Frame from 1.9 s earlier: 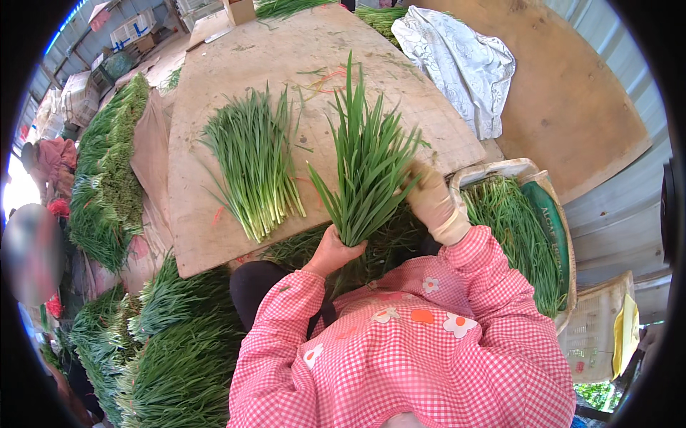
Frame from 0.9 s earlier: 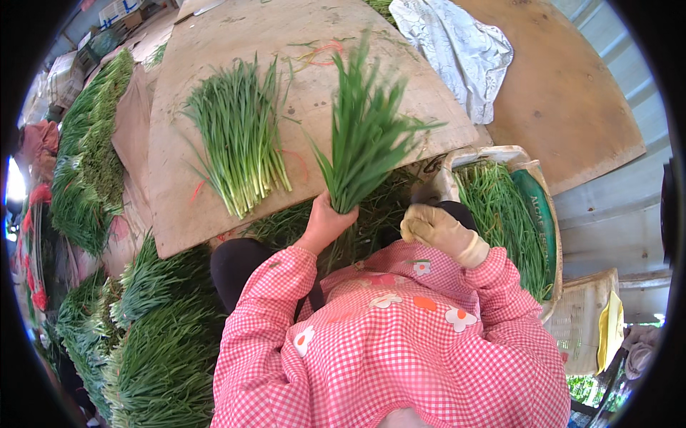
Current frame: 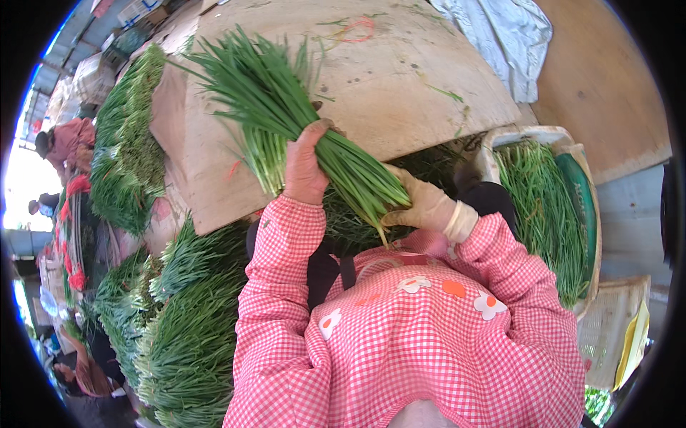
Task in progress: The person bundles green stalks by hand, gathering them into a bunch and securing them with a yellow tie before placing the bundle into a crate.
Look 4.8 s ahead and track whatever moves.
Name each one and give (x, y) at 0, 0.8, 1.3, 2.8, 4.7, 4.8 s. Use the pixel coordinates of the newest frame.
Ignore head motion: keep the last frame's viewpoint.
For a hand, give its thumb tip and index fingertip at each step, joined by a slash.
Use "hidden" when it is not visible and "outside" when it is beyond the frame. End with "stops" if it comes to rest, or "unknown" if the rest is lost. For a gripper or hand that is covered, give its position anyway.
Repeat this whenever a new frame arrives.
bunch of green chives: (300, 126) (251, 115) (276, 105) (271, 111) stops
bunch of green chives with yellowed leaves: hidden hidden hidden (507, 281) (526, 250) (527, 250)
left hand: (326, 123)/(317, 109) (253, 87)/(255, 87) (272, 117)/(238, 95) (377, 126)/(375, 83) (518, 278)/(514, 283) (518, 278)/(514, 284)
right hand: (386, 219)/(383, 171) (286, 176)/(298, 161) (278, 178)/(280, 174) (506, 322)/(528, 309) (520, 300)/(543, 282) (518, 300)/(540, 283)

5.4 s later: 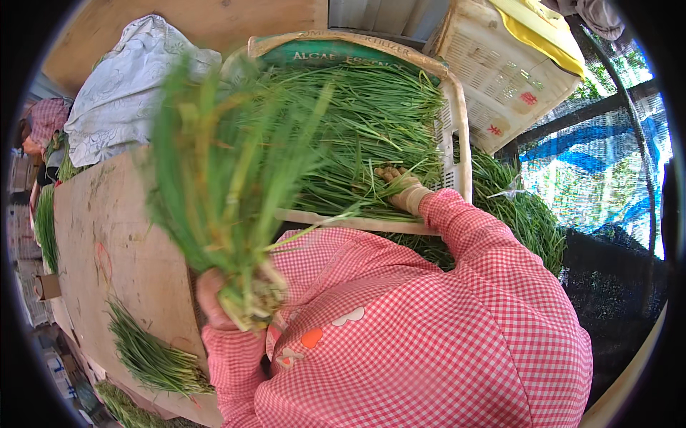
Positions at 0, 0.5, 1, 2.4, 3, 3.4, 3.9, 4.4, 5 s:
bunch of green chives with yellowed leaves: (230, 193) (154, 265) (154, 258) (172, 284) (172, 290) (181, 295) (186, 298) (177, 303) (180, 287)
left hand: (214, 269)/(235, 235) (165, 309)/(173, 285) (173, 307)/(182, 285) (198, 313)/(208, 291) (200, 319)/(208, 294) (217, 327)/(228, 297) (217, 329)/(225, 301) (220, 329)/(219, 300) (213, 327)/(194, 290)
right hand: (382, 192)/(379, 170) (419, 151)/(438, 126) (393, 189)/(412, 157) (236, 239)/(216, 215) (267, 164)/(257, 146) (188, 286)/(202, 305) (197, 305)/(210, 307) (177, 295)/(190, 304) (139, 260)/(146, 266)

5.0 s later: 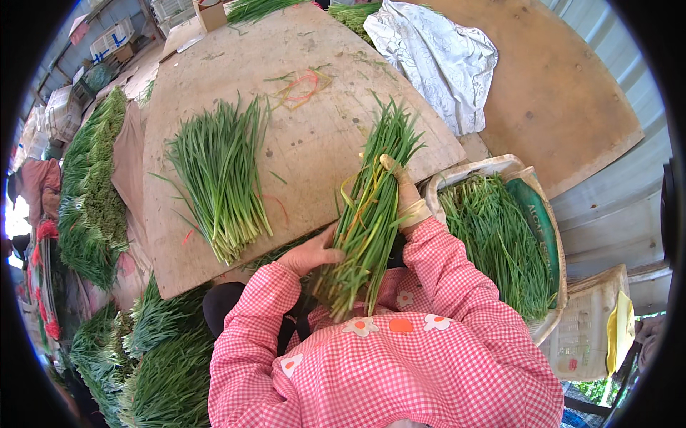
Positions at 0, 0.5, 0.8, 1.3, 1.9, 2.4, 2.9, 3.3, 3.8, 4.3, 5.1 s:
bunch of green chives with yellowed leaves: (371, 209) (376, 192) (390, 196) (410, 192) (365, 85) (372, 108) (403, 182) (387, 192) (378, 201) (392, 191) (389, 194)
left hand: (352, 261)/(355, 218) (333, 193)/(334, 187) (331, 258)/(328, 251) (321, 286)/(314, 270) (376, 128)/(323, 48) (346, 178)/(316, 123) (360, 240)/(359, 204) (362, 281)/(364, 268) (353, 258)/(359, 239) (323, 300)/(322, 293) (338, 304)/(337, 293)
right hand: (389, 157)/(368, 160) (381, 157)/(370, 161) (413, 145)/(404, 148) (451, 145)/(436, 139) (367, 55)/(351, 37) (378, 71)/(365, 72) (453, 122)/(445, 124) (448, 144)/(443, 150) (424, 146)/(419, 148) (452, 144)/(447, 146) (444, 141)/(436, 142)

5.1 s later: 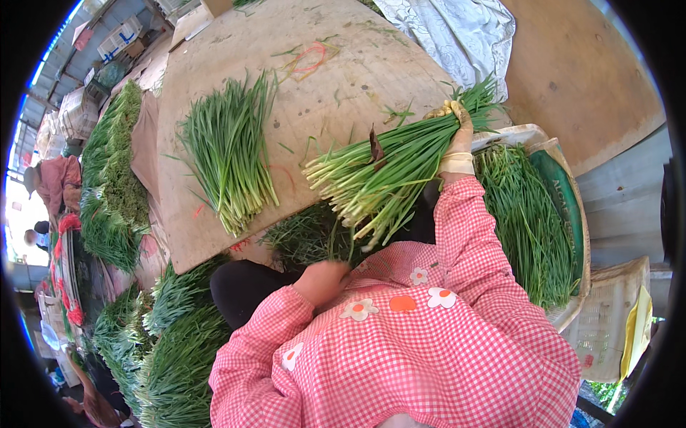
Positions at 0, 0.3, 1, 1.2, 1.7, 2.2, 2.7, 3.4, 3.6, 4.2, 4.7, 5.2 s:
bunch of green chives with yellowed leaves: (399, 160) (397, 167) (394, 162) (385, 167) (403, 159) (404, 173) (403, 166) (398, 162) (403, 168) (418, 178) (418, 201) (421, 190)
left hand: (346, 277)/(346, 266) (351, 206)/(344, 196) (320, 240)/(321, 233) (330, 220)/(352, 199) (330, 248)/(333, 246) (374, 224)/(380, 210) (328, 267)/(323, 253) (346, 249)/(348, 245) (330, 245)/(329, 241) (319, 227)/(324, 222) (362, 204)/(381, 190) (346, 240)/(346, 233)
right hand: (455, 103)/(447, 105) (441, 105)/(430, 105) (455, 105)/(447, 104) (445, 105)/(435, 104) (471, 104)/(459, 100) (458, 105)/(443, 98) (461, 102)/(451, 98) (456, 101)/(445, 96) (473, 106)/(455, 96) (487, 115)/(467, 98) (472, 127)/(455, 120) (483, 122)/(464, 106)

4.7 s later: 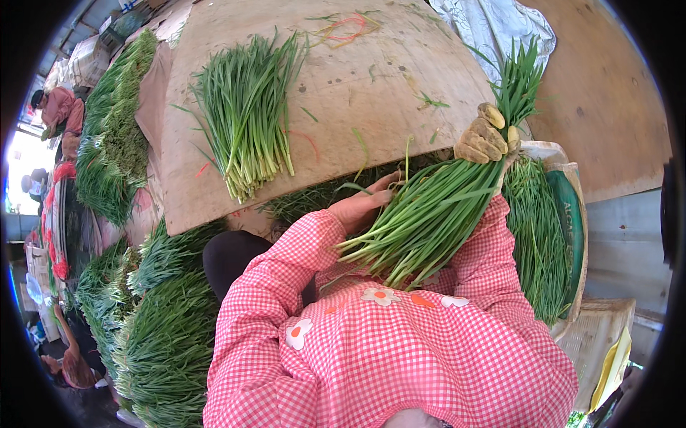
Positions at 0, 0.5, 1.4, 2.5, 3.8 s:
bunch of green chives with yellowed leaves: (448, 198) (452, 186) (380, 149) (251, 205) (267, 187)
left hand: (387, 190)/(404, 178) (354, 222)/(355, 215) (390, 187)/(346, 104) (203, 176)/(215, 168) (251, 172)/(264, 149)
right hand: (517, 136)/(502, 124) (527, 133)/(512, 113) (364, 109)/(342, 92) (444, 209)/(437, 213) (346, 161)/(340, 161)

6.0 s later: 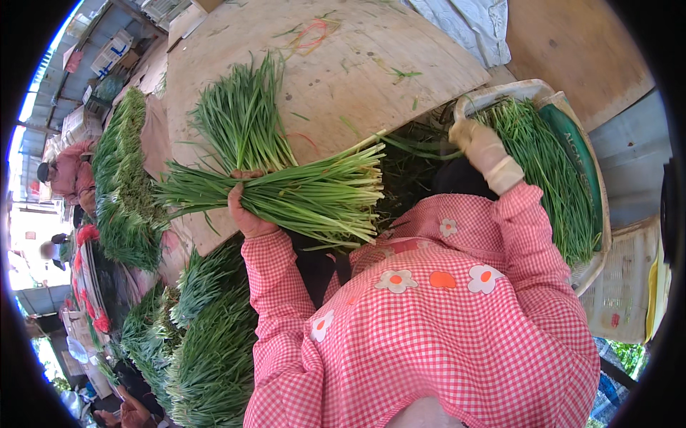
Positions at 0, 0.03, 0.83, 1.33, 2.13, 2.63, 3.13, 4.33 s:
left hand: (243, 185)/(241, 174) (240, 186)/(239, 174) (243, 190)/(243, 177) (253, 190)/(248, 179) (229, 198)/(235, 186) (249, 193)/(247, 182) (246, 196)/(240, 184) (240, 201)/(239, 192)
right hand: (446, 132)/(445, 132) (441, 146)/(441, 144) (416, 160)/(414, 171) (346, 178)/(365, 172) (456, 112)/(451, 119) (379, 167)/(385, 164) (429, 126)/(427, 133) (355, 189)/(351, 188)

